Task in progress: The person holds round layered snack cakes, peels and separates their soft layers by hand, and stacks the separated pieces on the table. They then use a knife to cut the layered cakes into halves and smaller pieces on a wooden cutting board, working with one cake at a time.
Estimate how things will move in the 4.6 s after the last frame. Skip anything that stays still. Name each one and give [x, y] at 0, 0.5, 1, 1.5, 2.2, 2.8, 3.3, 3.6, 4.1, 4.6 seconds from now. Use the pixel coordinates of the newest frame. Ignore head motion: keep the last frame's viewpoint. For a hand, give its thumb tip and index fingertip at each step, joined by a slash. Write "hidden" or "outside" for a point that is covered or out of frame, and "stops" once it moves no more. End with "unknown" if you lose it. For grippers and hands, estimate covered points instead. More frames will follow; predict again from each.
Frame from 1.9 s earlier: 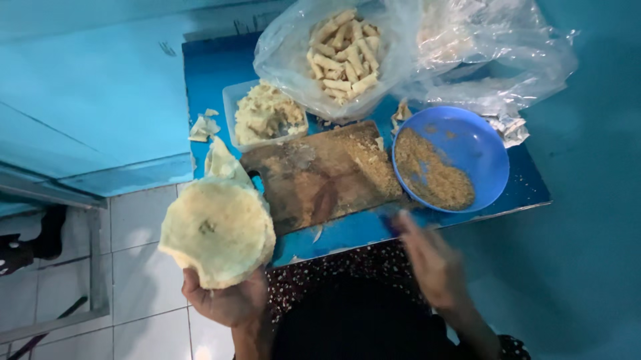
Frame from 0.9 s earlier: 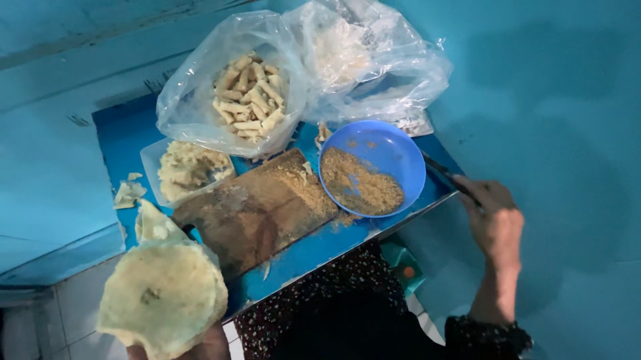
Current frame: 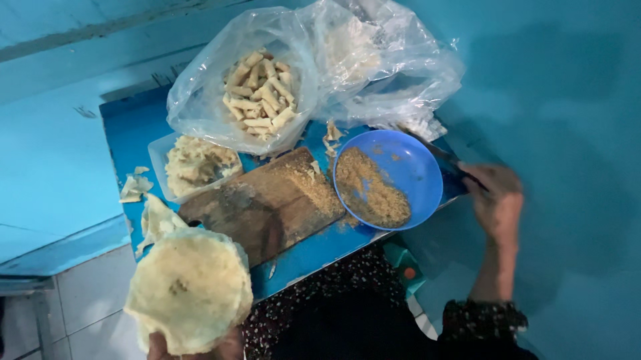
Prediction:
knife with brown handle: [456, 168] [447, 179] stops
stack of round layered cakes: [189, 289] [192, 294] [229, 263] [237, 256] [226, 256] [220, 260] [233, 251] [236, 259] [239, 270] [239, 262]
left hand: [148, 335]/[165, 284] [149, 340]/[168, 285] [203, 309]/[214, 271] [218, 296]/[244, 251] [226, 296]/[247, 253] [222, 293]/[192, 255] [226, 280]/[188, 256] [223, 275]/[193, 258] [216, 291]/[168, 270] [244, 286]/[221, 260]
right hand: [466, 182]/[466, 166] [441, 194]/[448, 158] [397, 222]/[418, 186] [253, 256]/[249, 255] [246, 267]/[244, 256] [248, 257]/[245, 254] [249, 268]/[246, 261] [260, 235]/[254, 238] [276, 218]/[262, 222] [240, 287]/[233, 284]

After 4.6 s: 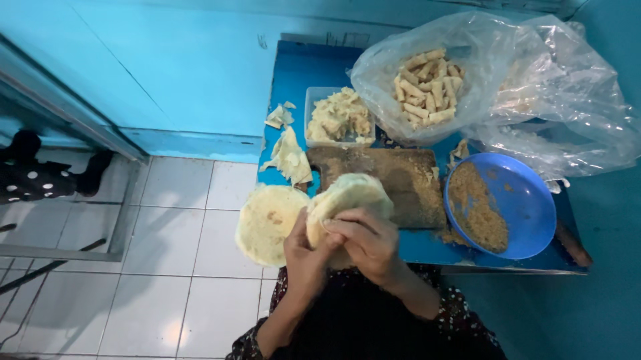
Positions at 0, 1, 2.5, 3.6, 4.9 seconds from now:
stack of round layered cakes: [347, 212] [338, 222] [246, 242] [323, 196] [327, 187]
thin round cake layer: hidden [375, 237] [360, 182] [375, 186] [375, 186]
left hand: [341, 233]/[328, 204] [337, 239]/[323, 222] [203, 240]/[216, 227] [319, 230]/[304, 200] [309, 214]/[306, 187]
right hand: [340, 231]/[339, 226] [394, 212]/[379, 207] [355, 211]/[349, 201] [346, 235]/[344, 227] [331, 233]/[336, 209]

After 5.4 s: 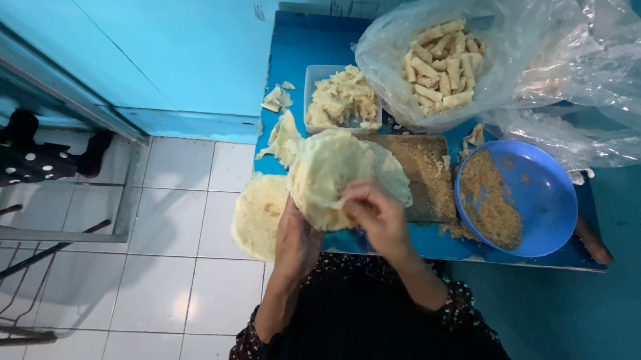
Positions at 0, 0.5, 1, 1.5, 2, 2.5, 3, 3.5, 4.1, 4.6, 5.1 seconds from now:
stack of round layered cakes: [330, 178] [341, 186] [293, 217] [274, 217] stops
thin round cake layer: hidden hidden [399, 198] [377, 178] [335, 208] [334, 199] [354, 213] [358, 213] [369, 220] [376, 229] [384, 246]
left hand: [298, 204]/[308, 176] [344, 207]/[329, 183] [263, 212]/[259, 196] [258, 207]/[225, 182] [338, 258]/[313, 193] [264, 216]/[330, 193] [336, 235]/[335, 187] [355, 230]/[334, 198] [361, 252]/[364, 236] [379, 266]/[377, 243] [370, 262]/[368, 253]
right hand: [346, 205]/[344, 199] [340, 223]/[358, 176] [438, 176]/[413, 169] [412, 160]/[401, 152] [363, 201]/[344, 170] [336, 272]/[332, 244] [373, 224]/[370, 219] [374, 250]/[370, 230] [379, 244]/[383, 229] [387, 257]/[391, 227] [385, 270]/[387, 217]

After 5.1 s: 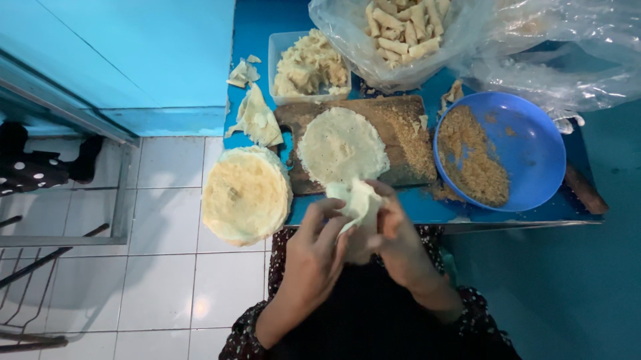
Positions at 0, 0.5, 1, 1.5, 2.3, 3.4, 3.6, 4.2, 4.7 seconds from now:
thin round cake layer: [365, 212] [419, 206] [341, 145] [341, 146] [336, 122] hidden hidden hidden hidden
thin round cake layer: [346, 208] [238, 214] [210, 217] [216, 218] [338, 165] [340, 153] [335, 150] stops
left hand: [350, 229]/[348, 220] [182, 218]/[211, 194] [165, 231]/[197, 207] [174, 231]/[202, 211] [322, 170]/[325, 167] [311, 156]/[311, 137] [293, 158]/[290, 136] [197, 198]/[197, 189] [187, 201]/[195, 190]
right hand: [367, 237]/[368, 183] [434, 201]/[415, 177] [348, 166]/[335, 154] [342, 194]/[346, 183] [364, 162]/[364, 121] [362, 134]/[359, 104] [354, 196]/[349, 176] [280, 233]/[270, 217] [248, 232]/[245, 216]

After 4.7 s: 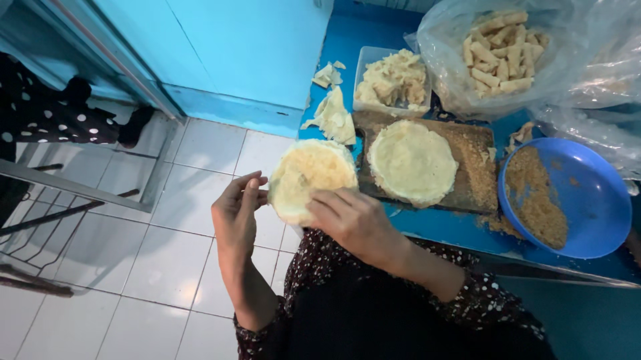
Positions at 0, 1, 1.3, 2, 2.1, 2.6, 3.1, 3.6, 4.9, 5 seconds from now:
stack of round layered cakes: [312, 181] [437, 117] [476, 151] [402, 184] [382, 194] [394, 208] [408, 219] [425, 230] [448, 208] [448, 208]
left hand: [254, 180]/[259, 173] [294, 201]/[287, 164] [330, 171]/[315, 150] [298, 181]/[352, 149] [292, 177]/[358, 150] [371, 237]/[371, 155] [379, 227]/[396, 177] [373, 215]/[402, 189] [395, 235]/[412, 218] [396, 234]/[411, 217]
right hand: [314, 220]/[314, 205] [478, 126]/[459, 103] [527, 155]/[502, 127] [383, 244]/[396, 231] [367, 268]/[374, 228] [400, 224]/[398, 217] [403, 217]/[416, 197] [438, 209]/[443, 191] [422, 228]/[437, 219] [414, 237]/[436, 223]

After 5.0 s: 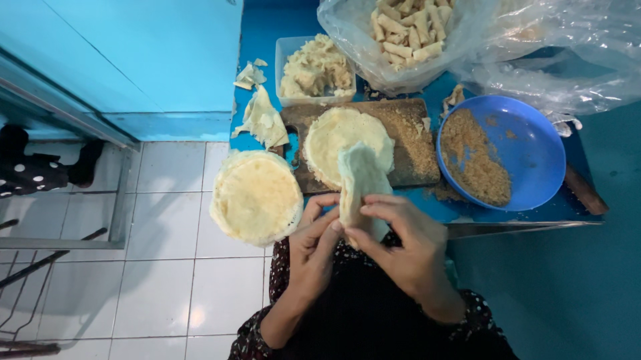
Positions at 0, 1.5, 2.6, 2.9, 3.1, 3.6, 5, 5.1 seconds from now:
stack of round layered cakes: [363, 195] [362, 188] [364, 194] [344, 212] [338, 224] [232, 241] [259, 218] [264, 218]
thin round cake layer: hidden hidden [380, 216] [379, 214] [381, 229] [430, 217] [347, 146] [347, 147]
left hand: [340, 225]/[352, 205] [340, 222]/[354, 203] [355, 222]/[349, 204] [338, 221]/[337, 202] [340, 225]/[328, 216] [197, 253]/[182, 234] [220, 227]/[217, 208] [222, 226]/[228, 207]
right hand: [352, 226]/[369, 208] [362, 216]/[364, 206] [373, 216]/[383, 192] [387, 202]/[387, 186] [379, 207]/[373, 194] [464, 183]/[450, 177] [359, 196]/[356, 177] [362, 189]/[357, 171]

